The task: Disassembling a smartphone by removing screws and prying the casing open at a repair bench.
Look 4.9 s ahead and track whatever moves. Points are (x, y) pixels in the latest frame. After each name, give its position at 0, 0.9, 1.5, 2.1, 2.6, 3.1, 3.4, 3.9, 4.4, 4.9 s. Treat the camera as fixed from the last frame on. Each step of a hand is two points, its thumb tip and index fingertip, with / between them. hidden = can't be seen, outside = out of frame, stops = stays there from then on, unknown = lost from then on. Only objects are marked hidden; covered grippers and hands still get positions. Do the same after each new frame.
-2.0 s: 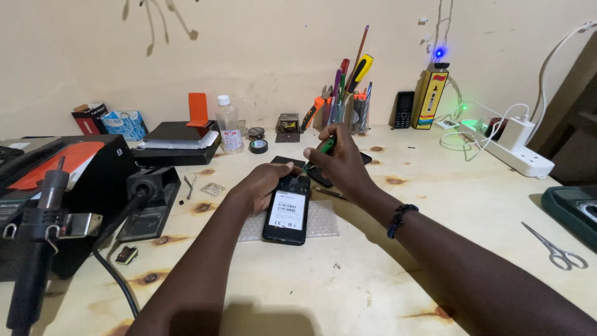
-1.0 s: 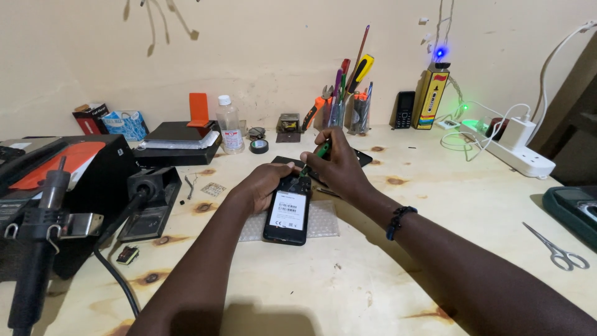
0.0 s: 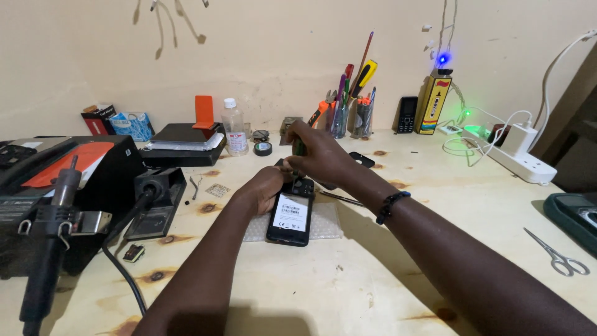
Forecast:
small green screwdriver: (298, 152) (293, 154) (295, 154) (294, 155) (292, 154) (315, 143) (359, 146) (359, 147) hidden hidden
right hand: (288, 162)/(288, 140) (286, 155)/(276, 152) (292, 158)/(286, 157) (285, 157)/(286, 153) (286, 167)/(281, 152) (309, 150)/(310, 117) (351, 144)/(363, 130) (351, 149)/(357, 135) (347, 172)/(327, 171) (342, 142)/(340, 129)

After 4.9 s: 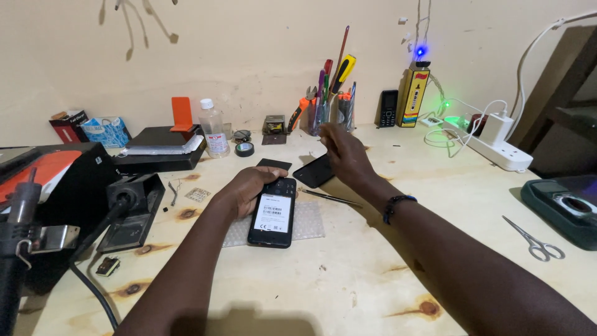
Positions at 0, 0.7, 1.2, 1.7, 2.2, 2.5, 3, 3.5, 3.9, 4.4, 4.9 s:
small green screwdriver: hidden (328, 149) (317, 150) (311, 152) (310, 153) (310, 153) (312, 154) (302, 158) (299, 160) (279, 152) (282, 149)
right hand: (322, 139)/(320, 126) (332, 129)/(325, 131) (334, 125)/(330, 125) (327, 128)/(320, 129) (323, 129)/(318, 130) (321, 130)/(316, 131) (323, 126)/(318, 128) (306, 134)/(299, 135) (302, 137)/(297, 138) (275, 149)/(266, 143) (272, 154)/(271, 149)

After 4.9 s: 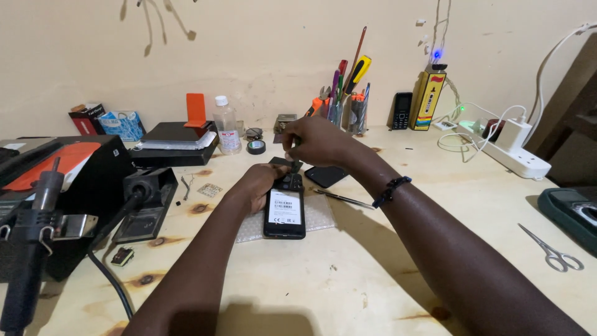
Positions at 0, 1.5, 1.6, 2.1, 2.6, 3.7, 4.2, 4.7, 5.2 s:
small green screwdriver: (297, 149) (295, 153) (294, 150) (295, 151) (336, 143) (313, 139) stops
right hand: (287, 154)/(285, 149) (289, 157)/(289, 145) (287, 164)/(281, 149) (284, 159)/(283, 141) (330, 142)/(329, 126) (311, 137)/(309, 122) stops

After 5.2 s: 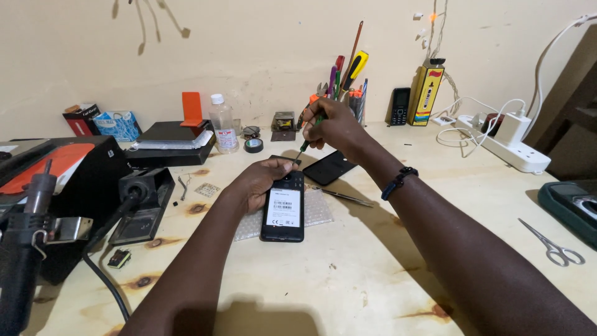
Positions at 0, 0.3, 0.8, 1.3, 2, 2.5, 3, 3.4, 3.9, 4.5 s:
small green screwdriver: (309, 138) (310, 138) (307, 141) (306, 142) (304, 146) (305, 146) (306, 146) (306, 141) (330, 144) (317, 135)
left hand: (293, 166)/(297, 165) (285, 162)/(292, 167) (282, 158)/(291, 167) (284, 159)/(290, 167) (283, 164)/(288, 165) (282, 164)/(291, 167) (283, 165)/(291, 166) (283, 164)/(291, 166) (284, 165)/(296, 167) (291, 167)/(298, 164)
right hand: (305, 136)/(303, 121) (307, 138)/(303, 123) (302, 140)/(298, 127) (300, 142)/(297, 128) (296, 140)/(298, 129) (297, 141)/(299, 133) (296, 141)/(297, 132) (296, 140)/(297, 123) (324, 142)/(323, 134) (314, 127)/(315, 118)

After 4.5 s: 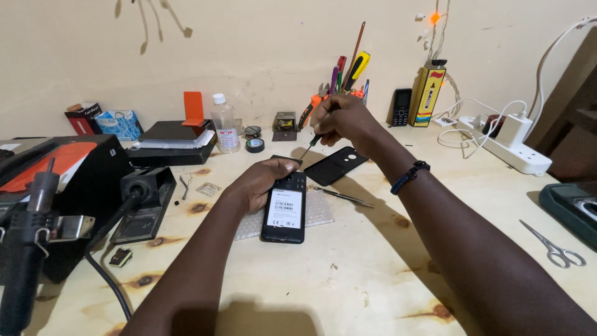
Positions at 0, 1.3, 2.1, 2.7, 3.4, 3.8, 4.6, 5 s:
small green screwdriver: (318, 135) (313, 140) (313, 148) stops
right hand: (316, 128)/(317, 118) (308, 138)/(307, 127) (309, 147)/(303, 138) (306, 150)/(303, 140) (299, 143)/(299, 140) (306, 152)/(298, 145) (306, 151)/(304, 145) (304, 148)/(308, 144)

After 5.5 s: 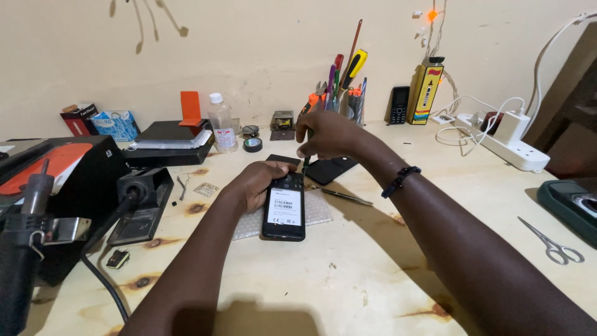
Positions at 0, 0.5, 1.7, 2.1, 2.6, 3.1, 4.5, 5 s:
black smartphone with white label: (285, 205) (286, 206) (278, 180) (281, 181) (285, 184) (285, 186) stops
small green screwdriver: (309, 149) (311, 150) (328, 139) (318, 113) (313, 119) (313, 120) (311, 123) (312, 126)
left hand: (291, 171)/(296, 168) (291, 170)/(298, 167) (265, 135)/(277, 133) (236, 126)/(270, 129) (269, 141)/(281, 138) (278, 145)/(284, 143) (283, 150)/(286, 149) (283, 153)/(287, 151)
right hand: (301, 153)/(300, 143) (302, 151)/(303, 138) (326, 136)/(325, 128) (314, 114)/(316, 103) (309, 122)/(311, 113) (307, 123)/(311, 113) (308, 126)/(313, 114) (307, 128)/(310, 118)

